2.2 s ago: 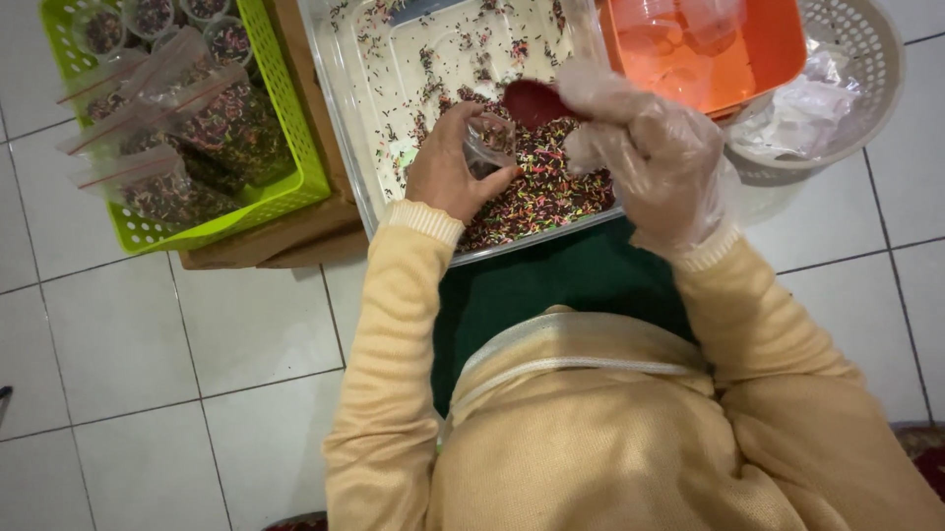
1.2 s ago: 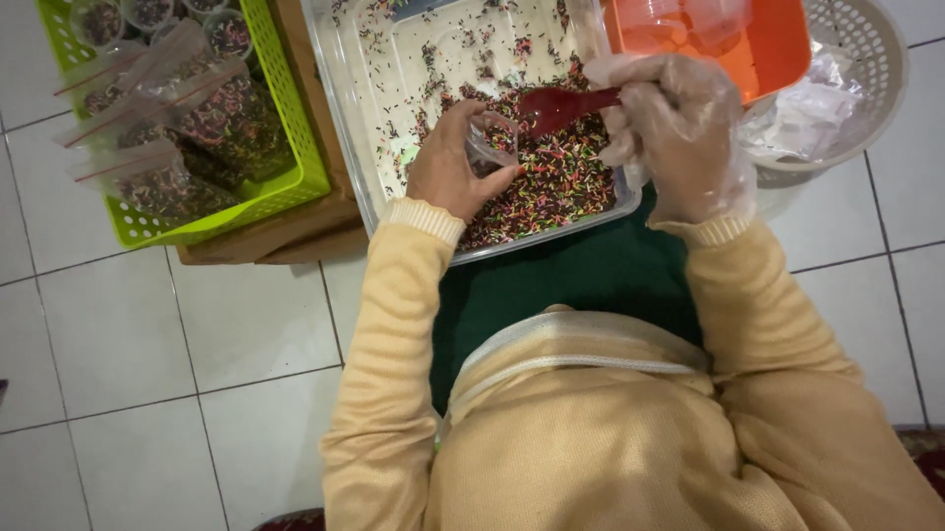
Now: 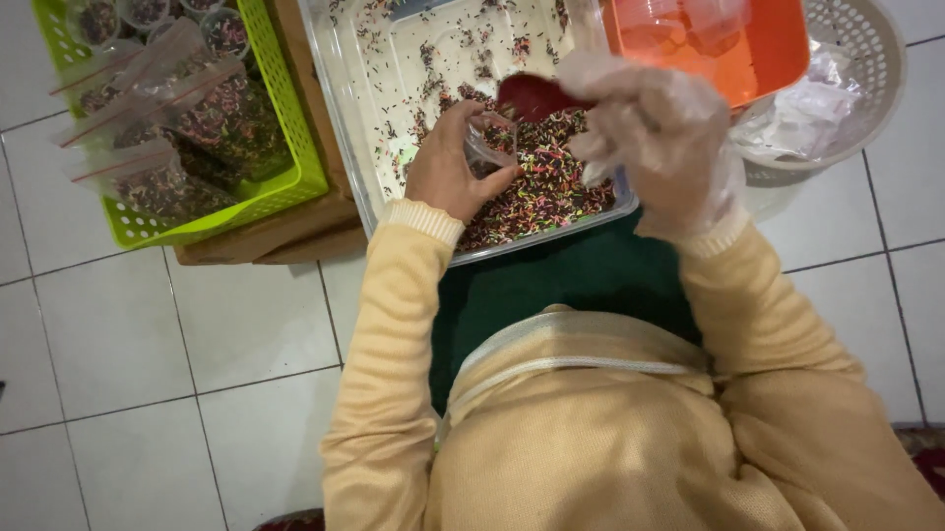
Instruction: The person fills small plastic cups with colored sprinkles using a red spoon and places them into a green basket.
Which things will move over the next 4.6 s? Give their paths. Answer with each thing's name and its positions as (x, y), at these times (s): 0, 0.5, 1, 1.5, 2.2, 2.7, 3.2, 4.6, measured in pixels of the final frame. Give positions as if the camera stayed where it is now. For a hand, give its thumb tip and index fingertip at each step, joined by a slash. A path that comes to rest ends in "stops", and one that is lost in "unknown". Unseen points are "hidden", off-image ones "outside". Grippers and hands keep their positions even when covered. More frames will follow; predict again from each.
red plastic spoon: (540, 97) (558, 114) (549, 105) (553, 111) (549, 84) (539, 86) (550, 101) (553, 115)
right hand: (620, 85)/(596, 94) (613, 99)/(586, 97) (612, 105)/(611, 107) (608, 101)/(590, 109) (606, 89)/(604, 79) (564, 66)/(570, 89) (602, 61)/(606, 101) (628, 72)/(615, 99)

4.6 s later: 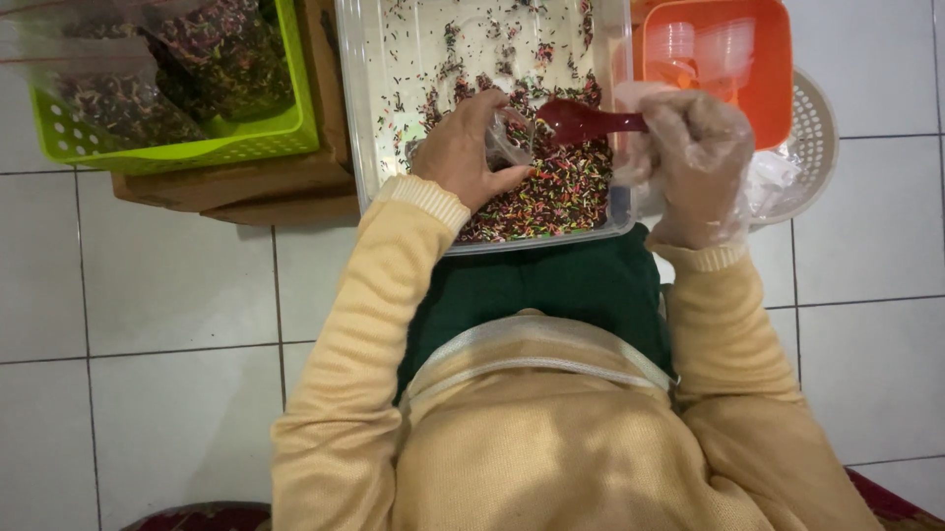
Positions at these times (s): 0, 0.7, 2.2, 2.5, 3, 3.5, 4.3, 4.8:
red plastic spoon: (582, 122) (591, 124) (592, 111) (573, 101) (579, 112) (576, 118) (615, 139) (640, 138)
small clear plastic bag: (509, 139) (510, 139) (507, 141) (505, 143) (505, 145) (502, 142) (510, 142) (505, 160)
left hand: (526, 174)/(505, 105) (527, 173)/(505, 105) (527, 174)/(503, 108) (528, 179)/(504, 114) (526, 178)/(503, 111) (528, 178)/(502, 111) (520, 169)/(509, 145) (487, 177)/(496, 176)
right hand: (662, 98)/(644, 121) (639, 118)/(632, 128) (664, 92)/(644, 108) (633, 117)/(625, 114) (628, 100)/(610, 108) (628, 141)/(617, 113) (626, 132)/(659, 131) (658, 148)/(673, 130)

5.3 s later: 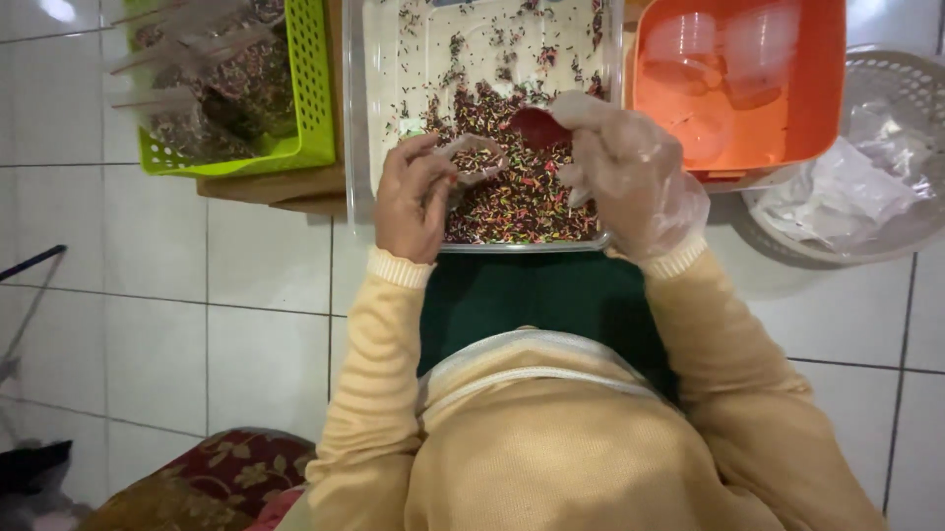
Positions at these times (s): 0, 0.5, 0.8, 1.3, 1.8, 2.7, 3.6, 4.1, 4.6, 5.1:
red plastic spoon: (543, 128) (474, 151) (520, 129) (516, 128) (463, 118) (454, 129) (516, 124) (512, 127) (523, 131) (502, 129)
small clear plastic bag: (470, 162) (458, 163) (455, 159) (468, 163) (464, 144) (466, 144) (471, 148) (472, 150) (478, 152) (466, 149)
left hand: (447, 174)/(452, 171) (447, 181)/(441, 146) (458, 182)/(445, 151) (445, 164)/(464, 156) (435, 155)/(456, 123) (488, 208)/(461, 100) (478, 187)/(461, 104) (481, 189)/(462, 108) (486, 191)/(465, 110) (487, 191)/(467, 123)
right hand: (592, 121)/(572, 129) (530, 155)/(523, 140) (569, 126)/(560, 125) (569, 108)/(562, 107) (523, 137)/(516, 130) (512, 137)/(504, 127) (562, 122)/(557, 123) (545, 131)/(543, 126) (554, 145)/(560, 143) (543, 120)/(535, 124)

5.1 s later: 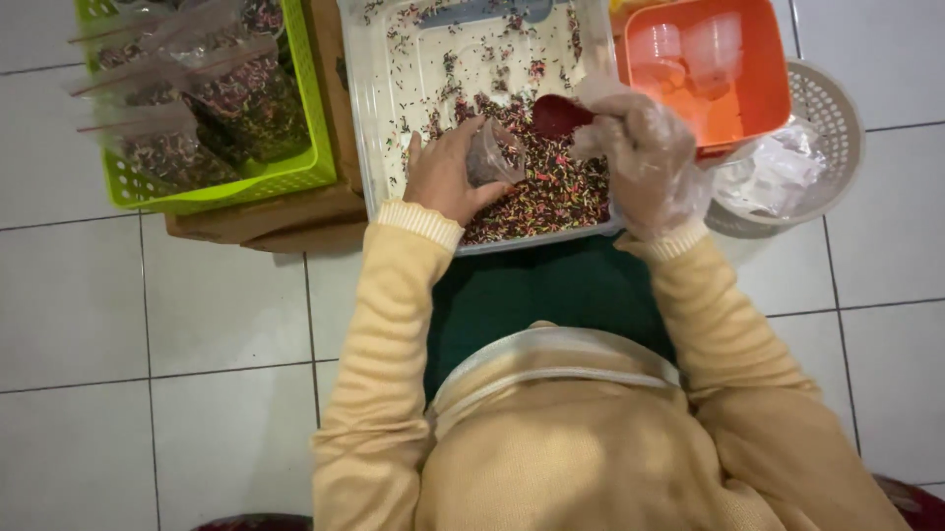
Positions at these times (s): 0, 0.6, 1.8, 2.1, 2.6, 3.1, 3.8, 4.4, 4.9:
red plastic spoon: (567, 117) (553, 139) (561, 138) (573, 134) (575, 141) (577, 134) (568, 141) (565, 147) (552, 146)
left hand: (518, 192)/(491, 129) (514, 190)/(488, 127) (514, 192)/(491, 132) (514, 189)/(493, 137) (516, 186)/(490, 129) (517, 189)/(499, 148) (515, 190)/(499, 147) (515, 190)/(497, 144) (514, 192)/(494, 140)
right hand: (612, 102)/(599, 109) (615, 118)/(597, 128) (621, 119)/(608, 134) (609, 121)/(599, 123) (639, 106)/(630, 125) (606, 130)/(609, 135) (629, 118)/(615, 138) (613, 125)/(597, 142) (613, 132)/(600, 139)

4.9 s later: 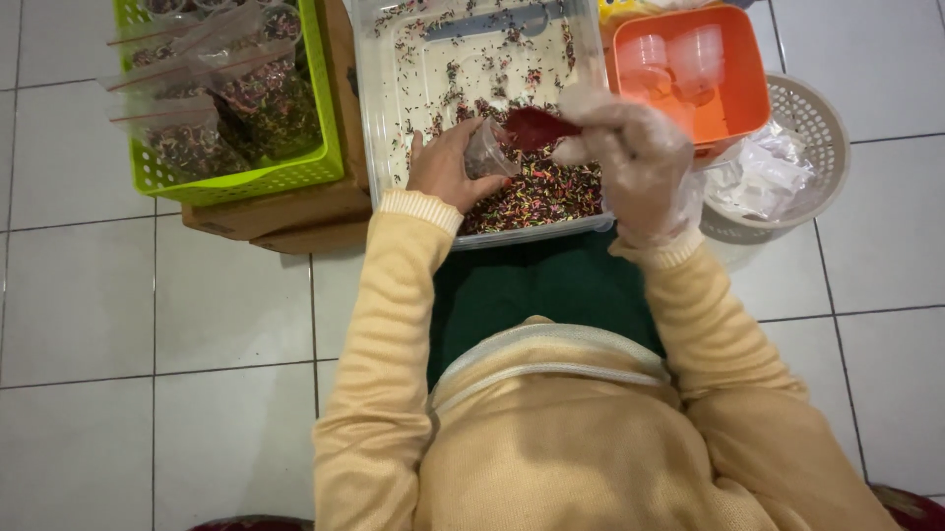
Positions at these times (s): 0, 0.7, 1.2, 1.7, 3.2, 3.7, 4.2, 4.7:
red plastic spoon: (543, 128) (563, 135) (560, 124) (562, 137) (556, 126) (558, 140) (555, 116) (553, 126)
right hand: (599, 113)/(587, 121) (621, 104)/(608, 126) (599, 110)/(592, 126) (614, 106)/(598, 122) (594, 110)/(589, 118) (608, 107)/(600, 124) (602, 107)/(601, 116) (603, 103)/(586, 119)

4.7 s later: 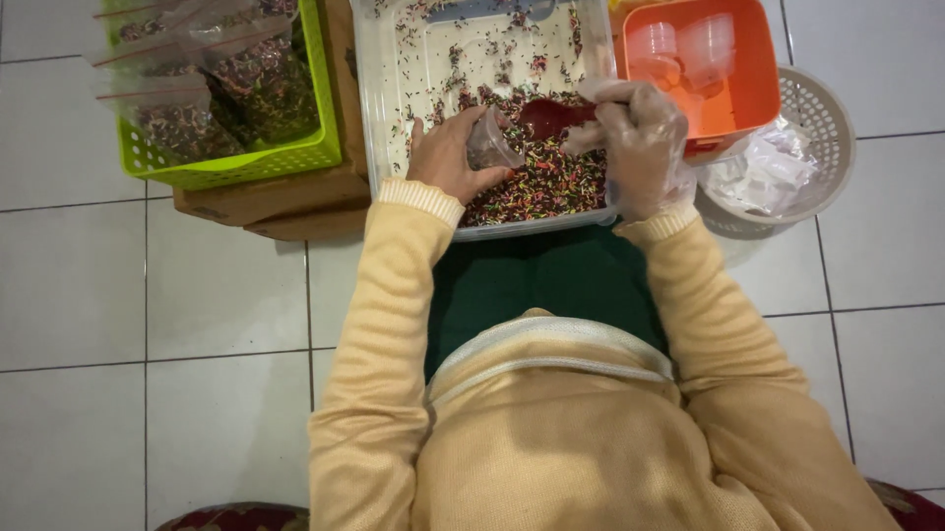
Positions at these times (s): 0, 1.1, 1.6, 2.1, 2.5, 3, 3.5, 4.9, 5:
red plastic spoon: (560, 115) (565, 126) (567, 112) (570, 133) (553, 119) (575, 120) (571, 111) (543, 96) (547, 85)
small clear plastic bag: (492, 142) (492, 143) (493, 142) (495, 141) (500, 151) (492, 147) (467, 124) (498, 146) (498, 145)
left hand: (514, 176)/(493, 120) (514, 176)/(487, 115) (515, 176)/(492, 118) (511, 182)/(492, 100) (513, 176)/(515, 114) (485, 148)/(492, 130) (443, 129)/(447, 133) (481, 169)/(491, 147) (475, 164)/(487, 147)
right hand: (612, 91)/(594, 108) (623, 100)/(608, 115) (616, 99)/(603, 119) (622, 102)/(613, 123) (614, 107)/(602, 119) (633, 104)/(618, 116) (610, 98)/(604, 95) (592, 108)/(573, 87) (595, 104)/(577, 78)

